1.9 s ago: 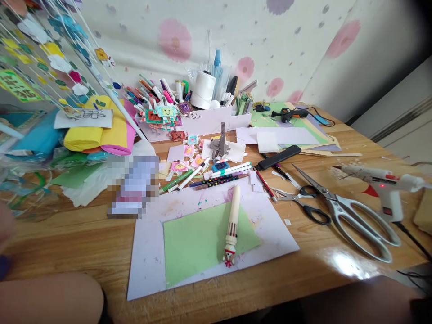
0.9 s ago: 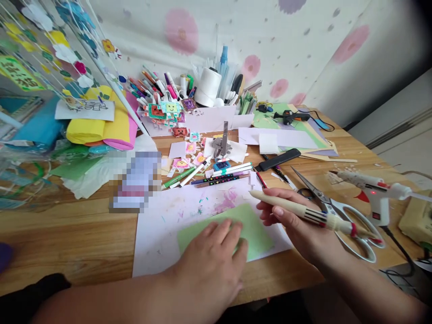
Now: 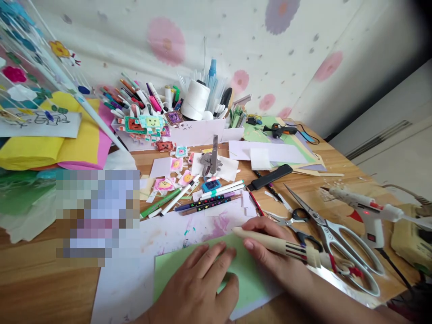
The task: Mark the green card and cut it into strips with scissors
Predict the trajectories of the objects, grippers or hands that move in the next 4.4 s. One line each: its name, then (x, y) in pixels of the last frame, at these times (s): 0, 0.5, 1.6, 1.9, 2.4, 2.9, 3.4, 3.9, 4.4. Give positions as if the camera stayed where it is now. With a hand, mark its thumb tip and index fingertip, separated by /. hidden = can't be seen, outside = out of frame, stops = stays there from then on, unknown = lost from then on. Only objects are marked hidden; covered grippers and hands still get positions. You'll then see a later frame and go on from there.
cream multicolor pen: (292, 251) (291, 255) (273, 198) (279, 196) stops
folded white paper: (260, 158) (260, 158) (260, 158) (260, 157) (265, 191) (277, 231) (274, 233) (269, 239) (250, 228)
large silver scissors: (334, 238) (334, 238) (334, 238) (334, 238) (334, 238) (334, 238) (334, 238) (334, 238) (343, 244)
left hand: (232, 301)/(233, 280) (230, 279)/(229, 278) (215, 294)/(228, 263) (219, 277)/(228, 263) (228, 242)/(228, 220) (277, 236)/(271, 240) (269, 237)/(267, 248) (273, 242)/(263, 251) (261, 224)/(256, 219)
right hand: (244, 240)/(243, 234) (248, 245)/(244, 230) (288, 199)/(285, 199) (262, 157)/(259, 149) (270, 179)/(266, 175) (297, 218)/(282, 215) (289, 222)/(286, 214) (287, 222)/(286, 225) (328, 228)/(311, 215)

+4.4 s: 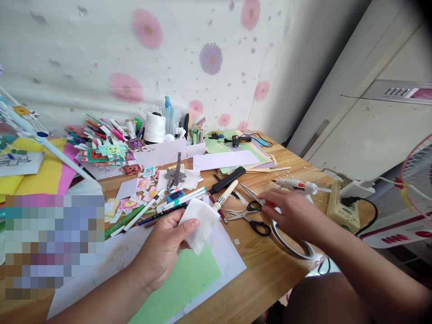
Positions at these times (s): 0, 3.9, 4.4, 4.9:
folded white paper: (199, 224) (202, 232) (198, 228) (199, 205)
large silver scissors: (280, 223) hidden (283, 239) (281, 225)
left hand: (201, 217)/(204, 215) (197, 238)/(191, 237) (197, 229)/(193, 228) (204, 203)/(200, 208)

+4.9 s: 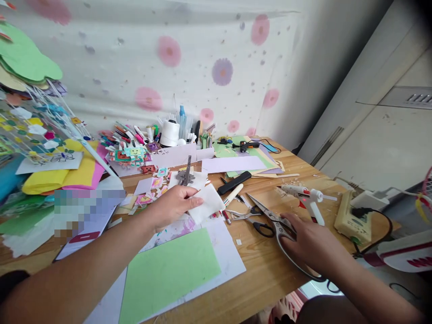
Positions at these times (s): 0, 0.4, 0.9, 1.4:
large green card: (170, 274) (170, 274) (170, 274) (133, 300)
folded white paper: (205, 203) (221, 206) (227, 225) (210, 251)
left hand: (209, 202)/(206, 206) (227, 202)/(218, 204) (198, 234)/(196, 222) (146, 274)/(162, 234)
right hand: (285, 233)/(280, 220) (278, 227)/(274, 216) (227, 225)/(234, 227) (223, 243)/(218, 228)

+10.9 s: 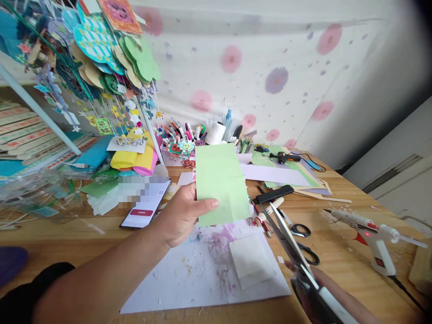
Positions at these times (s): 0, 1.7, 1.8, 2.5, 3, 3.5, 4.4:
large green card: (221, 184) (234, 208) (235, 211) (214, 187) (218, 183) (221, 186) (221, 186)
large silver scissors: hidden (277, 283) (277, 284) (285, 291) (342, 263) (326, 263) (299, 211)
small green card piece: hidden hidden hidden hidden (216, 227) (217, 227) (279, 244)
left hand: (223, 201)/(225, 184) (242, 229)/(245, 210) (244, 233)/(248, 215) (228, 203)/(228, 182) (209, 186)/(205, 171) (214, 227)/(215, 223) (274, 208)/(275, 225)

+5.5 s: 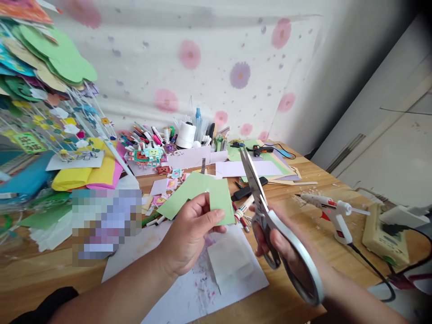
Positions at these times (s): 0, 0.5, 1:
large silver scissors: (270, 221) (265, 256) (264, 257)
small green card piece: (221, 202) (206, 199) (206, 200)
left hand: (227, 209)/(225, 205) (219, 203)/(219, 195) (221, 206)/(221, 194)
right hand: (269, 232)/(253, 215) (277, 294)/(248, 248) (276, 288)/(244, 258)

